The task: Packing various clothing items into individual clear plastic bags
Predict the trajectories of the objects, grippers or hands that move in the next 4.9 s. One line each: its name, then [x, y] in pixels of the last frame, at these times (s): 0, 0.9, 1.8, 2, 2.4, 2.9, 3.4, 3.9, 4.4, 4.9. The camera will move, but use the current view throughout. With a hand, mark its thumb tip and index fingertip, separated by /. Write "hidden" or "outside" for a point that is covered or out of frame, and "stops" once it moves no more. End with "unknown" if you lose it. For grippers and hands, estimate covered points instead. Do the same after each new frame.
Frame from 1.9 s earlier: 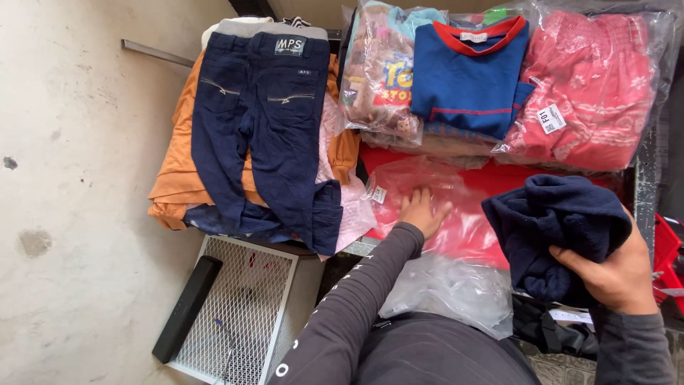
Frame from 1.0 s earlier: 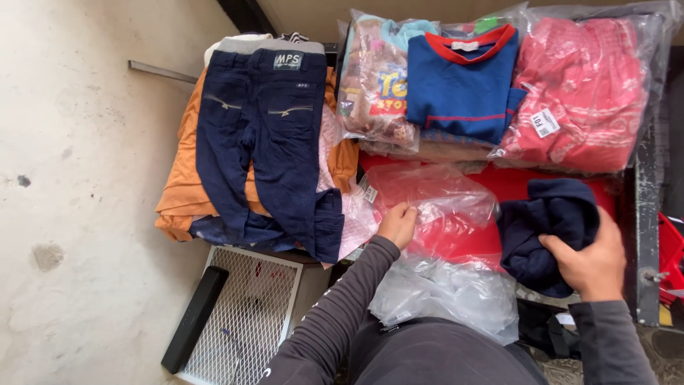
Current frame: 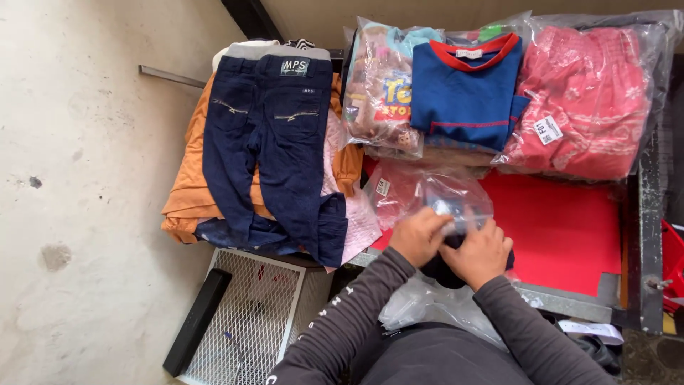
folded dark navy garment: [457, 233] [446, 242] [460, 244] [458, 241] [452, 233] [451, 222] [457, 215] [462, 208] [460, 216] [458, 213]
clear plastic bag with CA label: [430, 200] [435, 205] [454, 214] [454, 216] [450, 219] [446, 219] [457, 229] [462, 216] [461, 221] [458, 213]
left hand: [444, 228]/[451, 218] [418, 236]/[399, 230] [444, 243]/[428, 216] [440, 249]/[418, 231] [416, 270]/[407, 232] [413, 253]/[406, 246] [416, 241]/[398, 251] [420, 261]/[433, 252] [400, 275]/[418, 274] [450, 264]/[432, 211]
right hand: [442, 245]/[468, 210] [484, 244]/[492, 233] [499, 274]/[503, 266] [475, 286]/[500, 261] [492, 254]/[506, 257] [485, 274]/[497, 264] [499, 277]/[517, 296] [512, 289]/[491, 253] [514, 312]/[492, 267] [457, 266]/[484, 206]

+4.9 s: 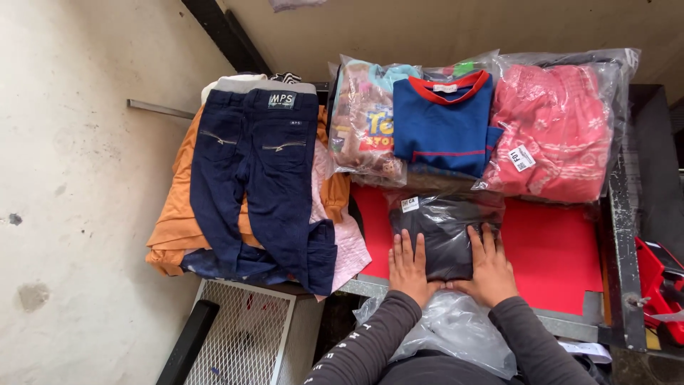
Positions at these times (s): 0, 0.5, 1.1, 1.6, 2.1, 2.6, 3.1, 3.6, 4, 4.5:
folded dark navy garment: [446, 235] [446, 236] [446, 239] [445, 241] [477, 242] [452, 236] [449, 233] [450, 234] [452, 237] [457, 240]
clear plastic bag with CA label: [446, 235] [447, 236] [446, 241] [445, 245] [477, 244] [452, 239] [451, 243] [449, 243] [452, 246] [457, 245]
left hand: [441, 287]/[420, 235] [445, 281]/[388, 231] [430, 259]/[403, 252] [435, 264]/[400, 246] [420, 271]/[414, 267] [420, 285]/[391, 263] [393, 272]/[389, 262] [376, 275]/[369, 257] [396, 288]/[401, 275] [395, 267]/[403, 265]
right hand: [448, 289]/[470, 227] [450, 279]/[500, 237] [474, 274]/[488, 265] [477, 284]/[482, 269] [482, 288]/[518, 260] [453, 290]/[446, 274] [521, 279]/[523, 260] [538, 291]/[541, 267] [515, 304]/[509, 301] [520, 295]/[513, 295]

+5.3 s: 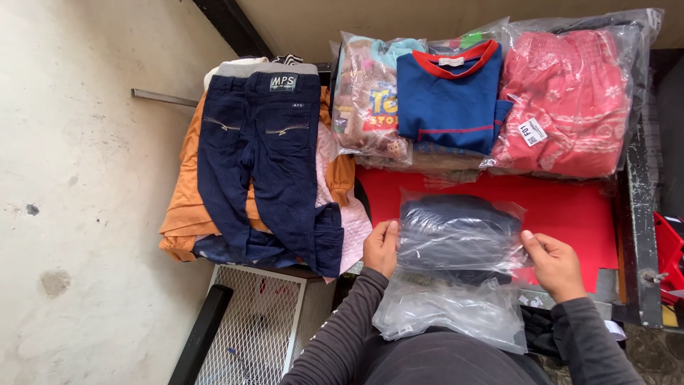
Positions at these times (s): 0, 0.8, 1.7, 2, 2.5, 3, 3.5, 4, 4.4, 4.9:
folded dark navy garment: [460, 235] [465, 232] [456, 229] [456, 229] [476, 229] [454, 223] [440, 217] [449, 230] [462, 95] [459, 76]
clear plastic bag with CA label: [461, 234] [464, 231] [457, 229] [456, 229] [478, 229] [453, 224] [440, 217] [451, 229] [462, 93] [459, 74]
left hand: [393, 224]/[400, 228] [444, 234]/[436, 204] [437, 223]/[437, 202] [438, 221]/[437, 204] [429, 224]/[391, 190] [433, 246]/[426, 240] [384, 213]/[375, 226] [426, 252]/[402, 223] [424, 131]/[393, 92] [389, 98]/[366, 81]
right hand: [525, 234]/[533, 259] [506, 221]/[518, 206] [469, 228]/[474, 209] [474, 225]/[475, 206] [471, 247]/[499, 220] [469, 254]/[477, 243] [486, 221]/[511, 212] [470, 275]/[480, 244] [513, 134]/[571, 96] [443, 109]/[451, 79]

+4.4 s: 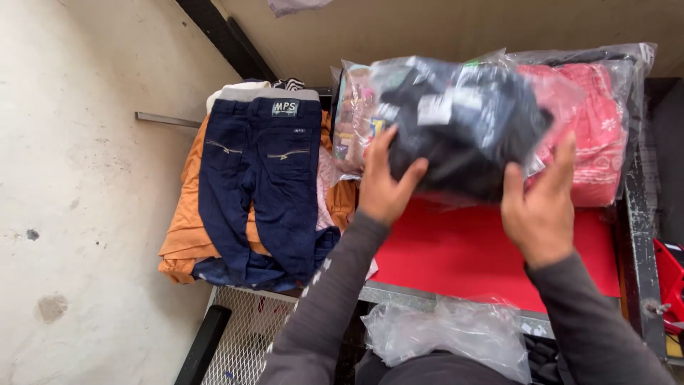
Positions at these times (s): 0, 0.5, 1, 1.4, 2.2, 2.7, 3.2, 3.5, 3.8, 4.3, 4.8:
folded dark navy garment: [462, 128] [458, 106] [460, 120] stops
clear plastic bag with CA label: [462, 126] [458, 104] [460, 118] stops
navy MPS pants with grey waistband: [260, 179] [260, 179] [262, 183] [303, 233] [436, 272] [422, 267] [431, 283] [433, 270] [439, 269] [432, 244] [422, 243]
left hand: [425, 164]/[394, 126] [390, 126]/[367, 108] [302, 199]/[298, 198] [369, 280]/[377, 285] [424, 250]/[418, 256] [362, 240]/[361, 245] [325, 219]/[320, 228] [314, 216]/[306, 226] [315, 220]/[307, 224] [305, 200]/[301, 199] [304, 231]/[295, 242]
right hand: [512, 168]/[568, 134] [443, 138]/[450, 110] [437, 155]/[466, 110] [409, 232]/[400, 222] [476, 291]/[469, 240] [502, 270]/[494, 260] [542, 333]/[536, 329] [575, 311]/[598, 312] [587, 293]/[598, 298] [573, 238]/[584, 229] [566, 271]/[571, 253]

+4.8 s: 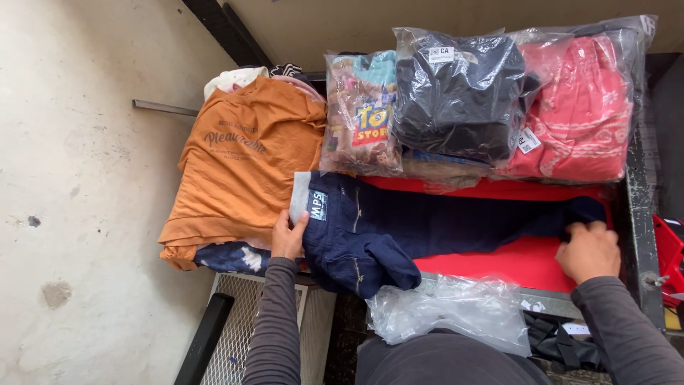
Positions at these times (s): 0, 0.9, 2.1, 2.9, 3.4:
left hand: [305, 213]/[296, 224] [280, 194]/[276, 200] [285, 198]/[280, 200] [322, 234]/[326, 234] [317, 206]/[293, 204]
right hand: [566, 248]/[571, 230] [575, 247]/[572, 219] [561, 232]/[576, 205] [396, 264]/[392, 249] [435, 249]/[432, 243]

